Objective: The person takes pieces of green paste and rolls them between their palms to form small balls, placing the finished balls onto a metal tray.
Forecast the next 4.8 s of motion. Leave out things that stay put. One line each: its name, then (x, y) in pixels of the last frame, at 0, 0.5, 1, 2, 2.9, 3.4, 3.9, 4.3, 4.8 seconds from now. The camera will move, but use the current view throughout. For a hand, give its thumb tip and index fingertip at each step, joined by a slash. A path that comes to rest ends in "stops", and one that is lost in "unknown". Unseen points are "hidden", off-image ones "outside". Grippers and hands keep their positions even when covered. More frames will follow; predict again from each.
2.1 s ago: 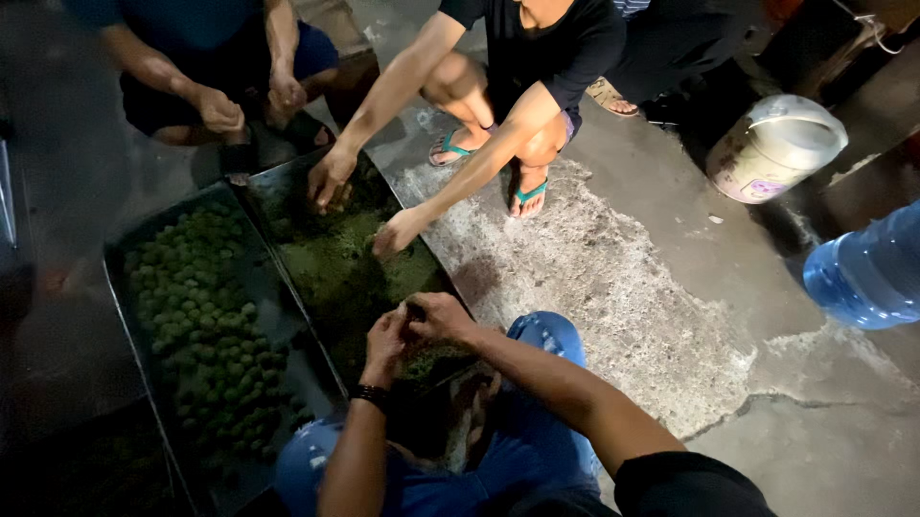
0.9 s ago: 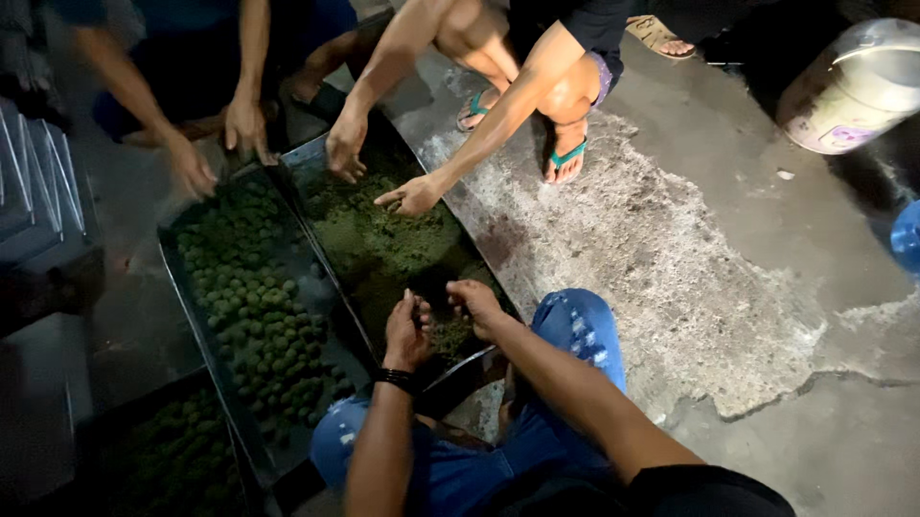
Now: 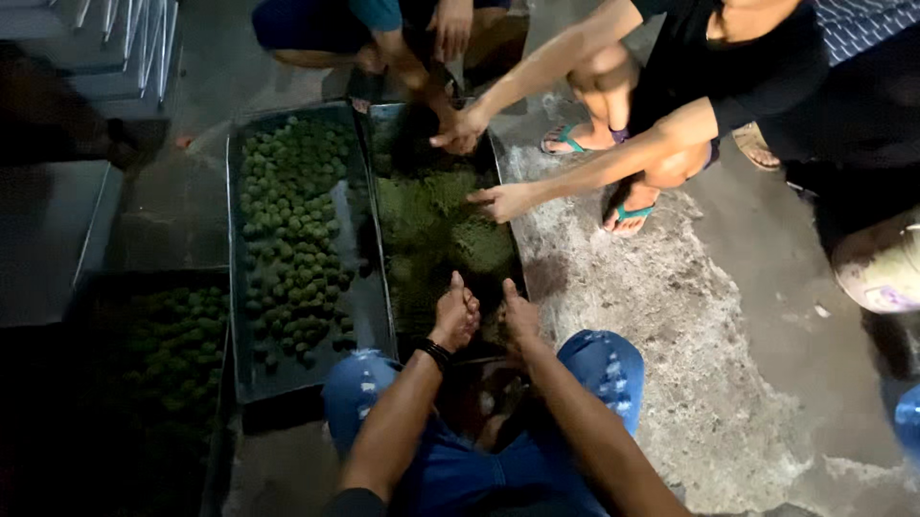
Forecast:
small ball of green paste: (467, 307) (468, 313) (475, 311) (452, 318) (476, 328) (495, 342) (485, 320) (436, 269) (428, 269)
left hand: (455, 276)/(466, 299) (457, 279)/(467, 295) (471, 284)/(482, 293) (439, 285)/(448, 306) (475, 301)/(479, 317) (496, 314)/(507, 322) (478, 297)/(491, 311) (417, 251)/(434, 271) (399, 248)/(419, 267)
right hand: (505, 281)/(501, 311) (519, 284)/(511, 304) (513, 296)/(505, 305) (506, 291)/(504, 319) (524, 310)/(516, 328) (533, 311)/(523, 330) (519, 303)/(516, 309) (521, 291)/(519, 294) (510, 352)/(521, 350)

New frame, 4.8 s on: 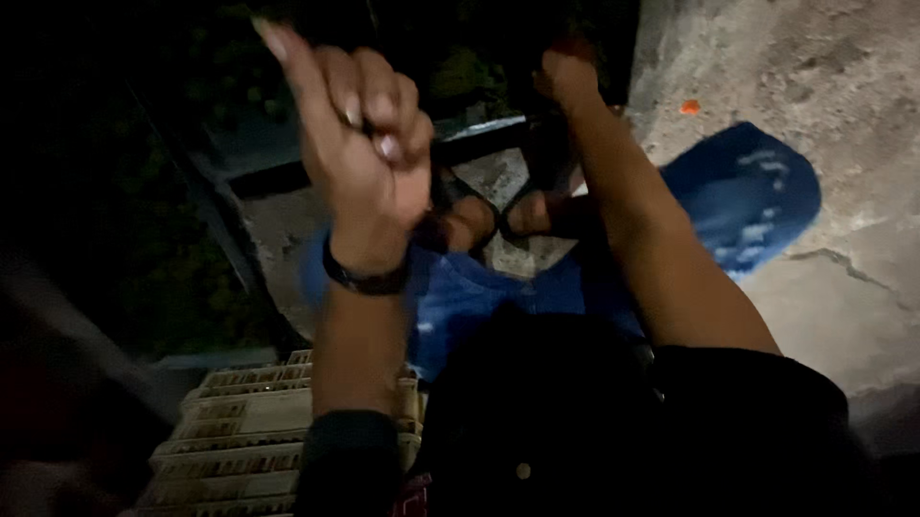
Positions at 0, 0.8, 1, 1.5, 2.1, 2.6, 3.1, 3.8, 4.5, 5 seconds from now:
small ball of green paste: (368, 126) (433, 135) (462, 142) (462, 113) (431, 115) (460, 115) (471, 112) (479, 122) (485, 134) (444, 150)
small ball of green paste: hidden hidden (548, 71) (557, 68) (570, 26) (549, 82) (562, 113) (583, 122) (570, 120) hidden
left hand: (268, 54)/(345, 126) (388, 69)/(425, 102) (448, 80)/(472, 97) (441, 54)/(459, 112) (434, 54)/(455, 71) (454, 68)/(483, 82) (455, 55)/(482, 85) (484, 73)/(501, 84) (469, 63)/(475, 120) (391, 81)/(436, 144)
right hand: (534, 71)/(552, 65) (556, 12)/(571, 11) (558, 27)/(561, 24) (564, 38)/(557, 35) (547, 31)/(552, 15) (563, 57)/(546, 61) (573, 79)/(559, 78) (616, 71)/(583, 109) (593, 70)/(564, 113) (532, 71)/(562, 112)

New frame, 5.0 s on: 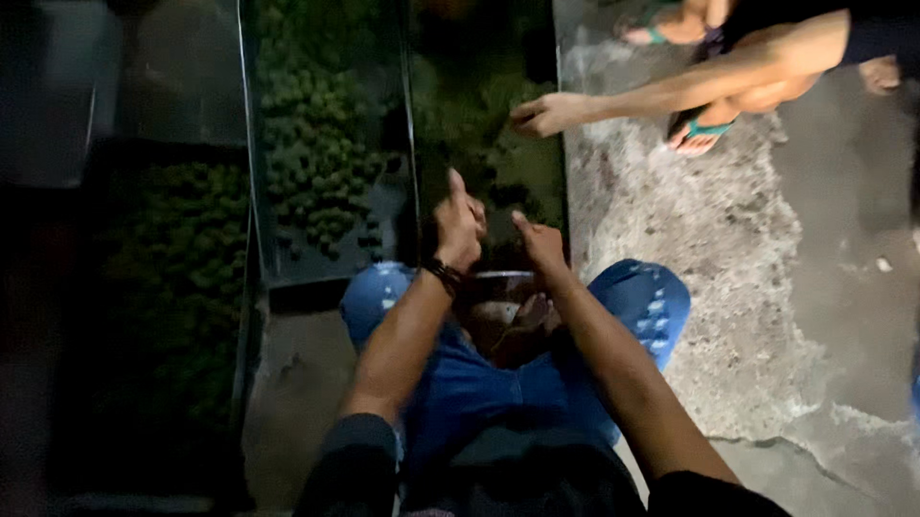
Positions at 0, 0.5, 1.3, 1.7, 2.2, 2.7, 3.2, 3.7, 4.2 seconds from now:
small ball of green paste: hidden hidden hidden (508, 210) (507, 187) (503, 208) (482, 212) (481, 224) (483, 220)
left hand: (450, 176)/(466, 214) (350, 141)/(316, 137) (481, 184)/(472, 165) (487, 202)/(474, 173) (503, 186)/(492, 182) (507, 196)/(506, 214) (485, 189)/(494, 199) (486, 182)/(480, 213) (489, 187)/(491, 204)
right hand: (515, 217)/(534, 245) (456, 204)/(453, 206) (497, 208)/(498, 203) (503, 211)/(506, 208) (500, 194)/(508, 175) (501, 211)/(506, 199) (516, 192)/(507, 195) (524, 194)/(525, 225) (524, 203)/(516, 207)

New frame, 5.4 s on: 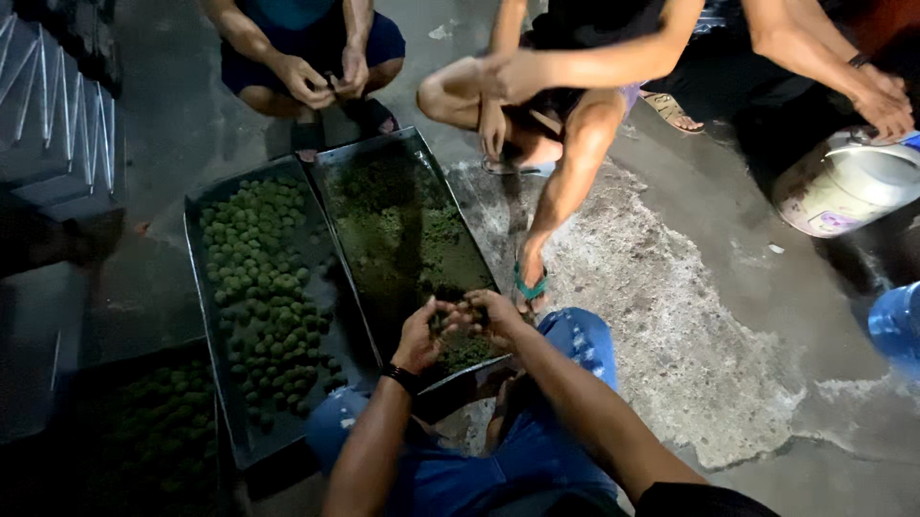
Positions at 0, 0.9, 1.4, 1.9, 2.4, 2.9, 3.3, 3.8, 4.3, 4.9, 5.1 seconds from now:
left hand: (428, 299)/(444, 308) (414, 296)/(429, 322) (441, 311)/(457, 320) (456, 307)/(461, 329) (442, 306)/(450, 315) (417, 302)/(426, 308) (432, 305)/(441, 307) (413, 300)/(428, 303) (418, 296)/(429, 318) (408, 301)/(426, 313) (417, 298)/(433, 310)
right hand: (476, 293)/(471, 298) (473, 291)/(472, 319) (465, 312)/(459, 307) (462, 324)/(462, 307) (465, 304)/(462, 300) (525, 174)/(524, 165) (468, 295)/(466, 306) (478, 290)/(472, 294) (474, 299)/(472, 315) (473, 300)/(469, 313) (479, 289)/(471, 301)

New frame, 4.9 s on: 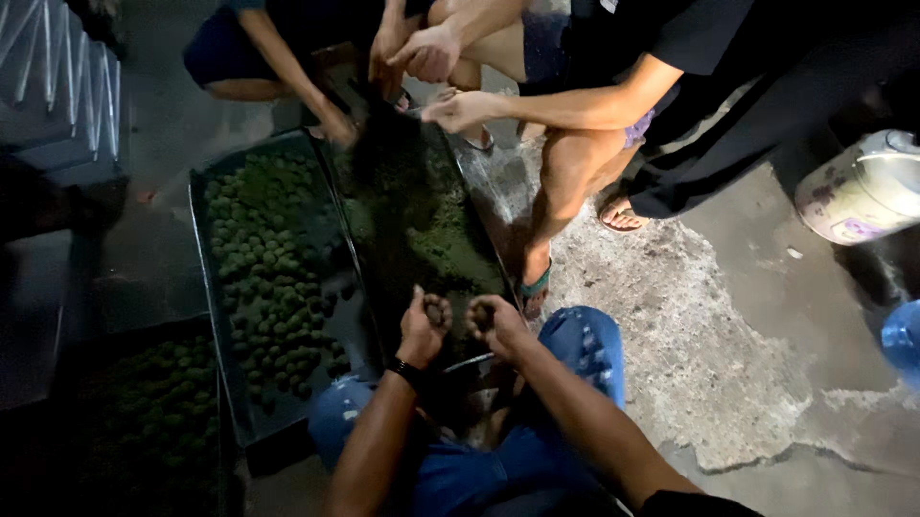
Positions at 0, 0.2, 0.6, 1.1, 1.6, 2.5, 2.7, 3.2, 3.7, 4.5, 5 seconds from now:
small ball of green paste: (482, 316) (487, 306) (489, 286) hidden hidden hidden hidden hidden hidden hidden hidden
left hand: (415, 289)/(433, 302) (425, 287)/(441, 299) (414, 286)/(431, 299) (413, 283)/(424, 307) (392, 279)/(409, 302) (446, 317)/(425, 290) (465, 332)/(450, 293) (440, 322)/(422, 294) (456, 314)/(435, 289) (457, 281)/(466, 290) (442, 275)/(451, 288)
right hand: (482, 290)/(477, 304) (489, 280)/(480, 292) (488, 266)/(481, 275) (525, 194)/(521, 193) (466, 300)/(471, 327) (492, 295)/(495, 287) (479, 295)/(482, 288) (451, 291)/(452, 281) (472, 304)/(464, 304) (457, 304)/(456, 291) (459, 286)/(456, 285)

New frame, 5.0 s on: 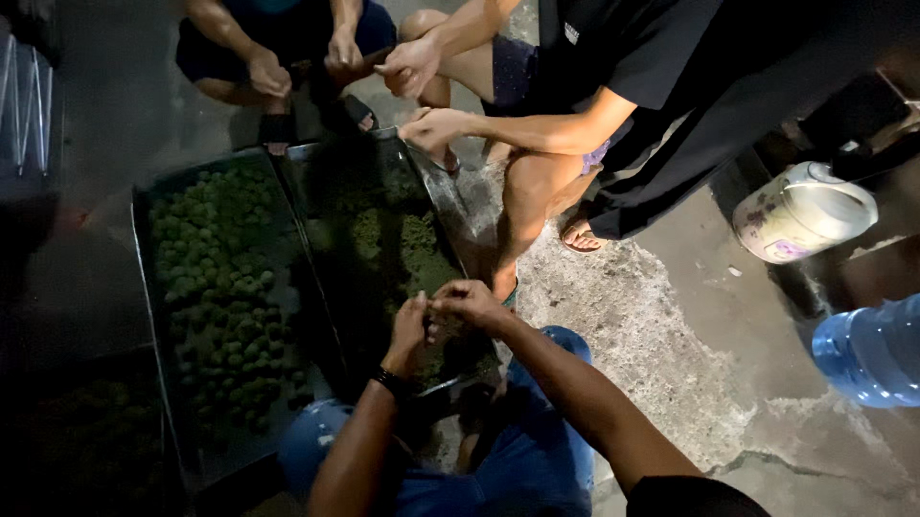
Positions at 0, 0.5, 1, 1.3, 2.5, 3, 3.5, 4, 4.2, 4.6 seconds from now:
small ball of green paste: (448, 300) (449, 307) (449, 313) (449, 331) hidden (467, 331) stops
left hand: (423, 294)/(431, 308) (414, 301)/(420, 304) (416, 302)/(427, 310) (410, 299)/(417, 325) (402, 296)/(410, 319) (403, 297)/(414, 316) (412, 305)/(427, 306) (404, 297)/(413, 314) (414, 300)/(424, 303) (405, 292)/(416, 313)
right hand: (440, 305)/(436, 304) (479, 234)/(478, 229) (448, 282)/(444, 305) (443, 301)/(446, 335) (460, 309)/(458, 317) (471, 293)/(473, 303) (460, 302)/(453, 307) (458, 307)/(447, 315) (462, 297)/(451, 304) (458, 300)/(457, 326)

